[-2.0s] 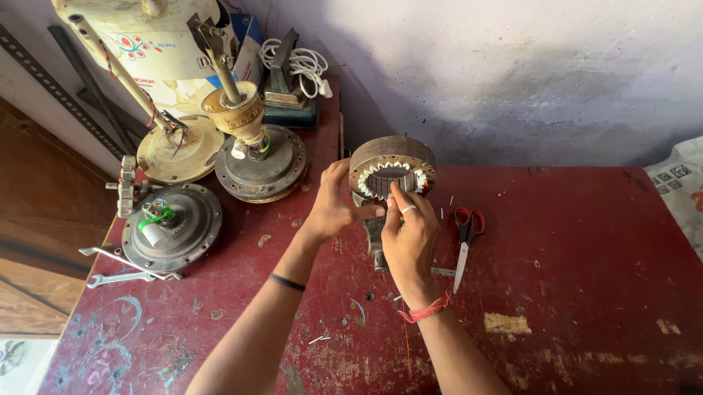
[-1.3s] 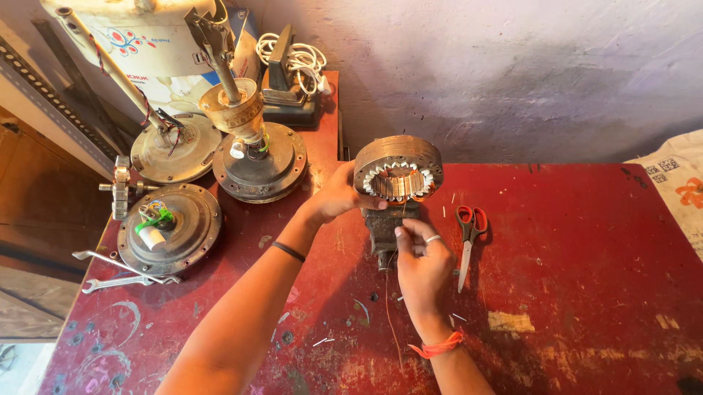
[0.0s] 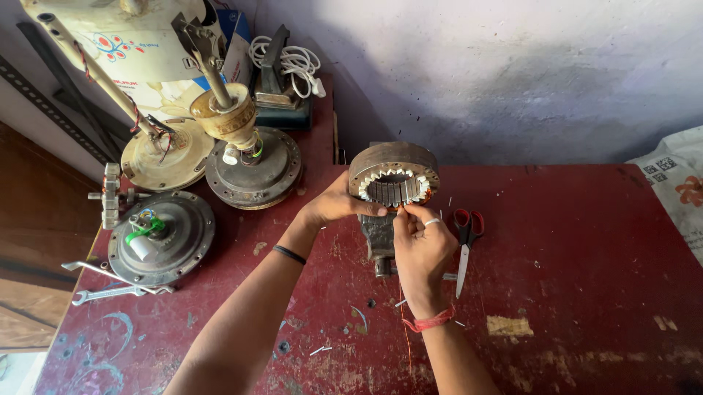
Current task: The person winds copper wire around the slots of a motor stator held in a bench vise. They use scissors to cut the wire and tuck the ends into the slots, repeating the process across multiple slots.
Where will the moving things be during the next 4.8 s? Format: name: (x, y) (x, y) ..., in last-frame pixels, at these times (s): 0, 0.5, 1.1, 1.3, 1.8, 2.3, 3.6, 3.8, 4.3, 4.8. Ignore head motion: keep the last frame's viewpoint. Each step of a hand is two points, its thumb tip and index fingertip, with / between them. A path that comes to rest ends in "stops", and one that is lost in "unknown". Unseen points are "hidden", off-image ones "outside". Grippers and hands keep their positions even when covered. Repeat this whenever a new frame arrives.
thin copper wire: (401, 291) (382, 279) (385, 273) (385, 277) (376, 283) (376, 283) (381, 289) (403, 287) (406, 289) (392, 299)
left hand: (384, 215)/(391, 170) (380, 216)/(383, 168) (379, 218)/(385, 176) (379, 214)/(385, 178) (382, 212)/(382, 171) (382, 209)/(380, 172) (380, 208)/(381, 181) (380, 208)/(380, 179) (383, 208)/(383, 181) (353, 227)/(340, 199)
right hand: (402, 211)/(406, 206) (402, 222)/(405, 213) (399, 248)/(402, 238) (399, 254)/(401, 245) (408, 210)/(439, 147) (401, 208)/(409, 164) (399, 219)/(412, 212) (404, 213)/(411, 210) (408, 349)/(412, 354) (397, 348)/(411, 325)

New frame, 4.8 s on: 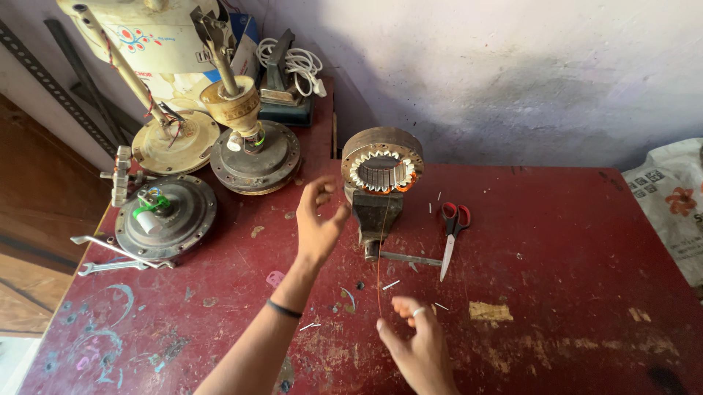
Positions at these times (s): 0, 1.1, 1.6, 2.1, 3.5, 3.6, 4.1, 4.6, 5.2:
thin copper wire: (379, 280) (407, 240) (418, 184) (413, 192) (386, 193) (384, 193) (372, 193) (369, 192) (382, 197)
left hand: (344, 207)/(333, 181) (379, 244)/(383, 241) (379, 233)/(375, 227) (369, 201)/(367, 193) (361, 125)/(385, 142) (359, 123)/(383, 145) (353, 122)/(383, 141) (344, 187)/(364, 160) (368, 194)/(371, 159)
right hand: (381, 325)/(395, 305) (419, 254)/(407, 256) (422, 173)/(417, 175) (406, 208)/(408, 198) (389, 196)/(394, 175) (386, 198)/(391, 177) (369, 199)/(373, 191) (367, 199)/(370, 191) (380, 198)/(385, 190)

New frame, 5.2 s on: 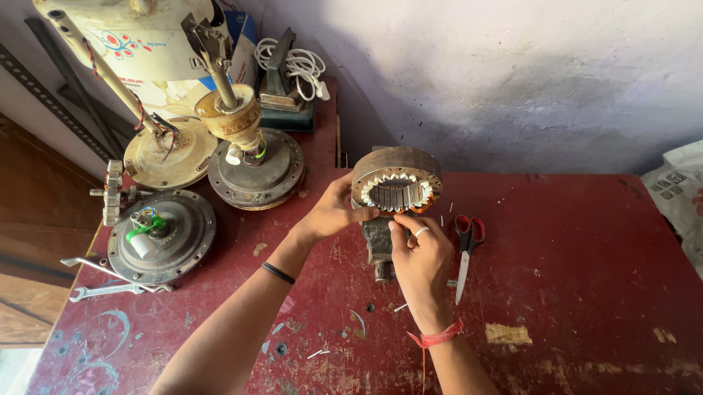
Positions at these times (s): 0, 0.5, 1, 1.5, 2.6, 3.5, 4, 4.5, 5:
thin copper wire: (393, 219) (388, 219) (399, 219) (404, 216) (399, 217) (404, 230) (404, 222) (414, 262) (414, 262)
right hand: (392, 224)/(398, 215) (392, 219)/(395, 214) (402, 223)/(406, 216) (406, 218)/(404, 216) (402, 222)/(398, 228) (406, 239)/(399, 254) (406, 225)/(401, 240) (394, 212)/(432, 167) (398, 217)/(410, 177)

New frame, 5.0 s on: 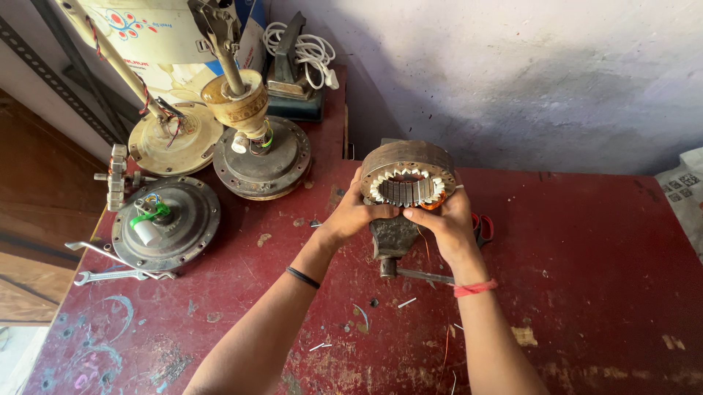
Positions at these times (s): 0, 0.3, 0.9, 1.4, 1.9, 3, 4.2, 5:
thin copper wire: (431, 269) (431, 269) (418, 248) (418, 279) (406, 287) (423, 267) stops
left hand: (399, 213)/(393, 171) (396, 215)/(392, 165) (405, 270)/(397, 262) (413, 278)/(424, 292) (403, 291)/(412, 302) (395, 213)/(394, 168) (397, 213)/(398, 179) (395, 213)/(400, 184)
right hand: (406, 212)/(420, 171) (409, 208)/(412, 175) (407, 213)/(412, 180) (406, 215)/(412, 181) (408, 214)/(415, 178) (413, 209)/(411, 181) (412, 216)/(415, 180) (412, 211)/(434, 178)

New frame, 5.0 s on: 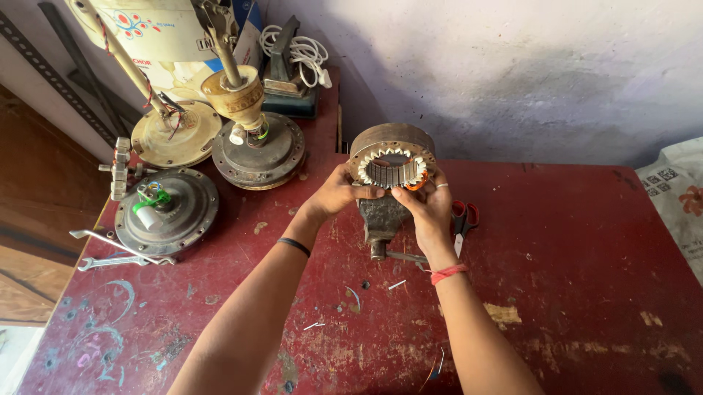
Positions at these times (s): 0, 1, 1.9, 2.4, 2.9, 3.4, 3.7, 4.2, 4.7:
thin copper wire: (415, 247) (399, 268) (393, 217) (391, 266) (381, 272) (384, 276) (386, 265) (384, 263) (391, 262)
left hand: (381, 195)/(386, 170) (382, 194)/(385, 171) (381, 192)/(382, 164) (383, 194)/(384, 163) (381, 194)/(376, 159) (328, 267)/(323, 255) (359, 303)/(369, 282) (382, 240)/(393, 221) (387, 224)/(387, 215)
right hand: (396, 191)/(417, 163) (404, 279)/(399, 286) (393, 214)/(396, 209) (388, 320)/(388, 325) (379, 341)/(387, 347) (388, 340)/(393, 344) (392, 306)/(398, 300) (379, 313)/(378, 303) (396, 285)/(388, 290)

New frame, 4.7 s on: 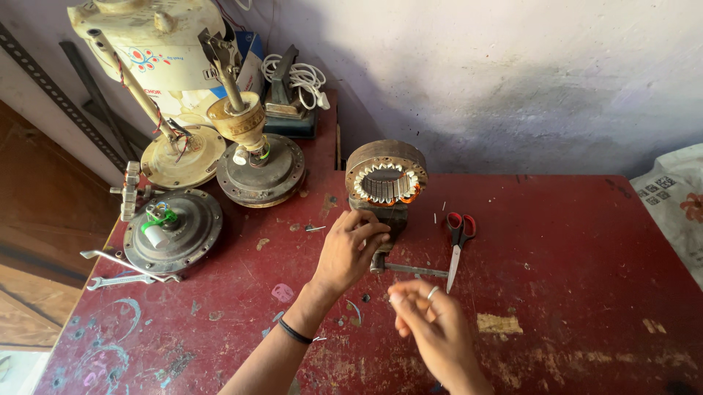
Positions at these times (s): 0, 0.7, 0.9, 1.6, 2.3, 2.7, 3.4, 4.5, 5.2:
thin copper wire: (392, 274) (399, 189) (394, 183) (385, 216) (409, 257) (408, 259) (407, 260) (408, 226) (410, 227)
left hand: (386, 237)/(386, 228) (348, 215)/(334, 187) (338, 194)/(348, 167) (350, 169)/(377, 178) (382, 212)/(384, 170) (385, 214)/(388, 175) stops
right hand: (397, 297)/(389, 302) (411, 195)/(414, 208) (405, 191)/(407, 203) (391, 197)/(398, 188) (407, 232)/(409, 215) (405, 231)/(409, 222) (400, 233)/(402, 222) (399, 243)/(401, 242) (400, 241)/(403, 241)

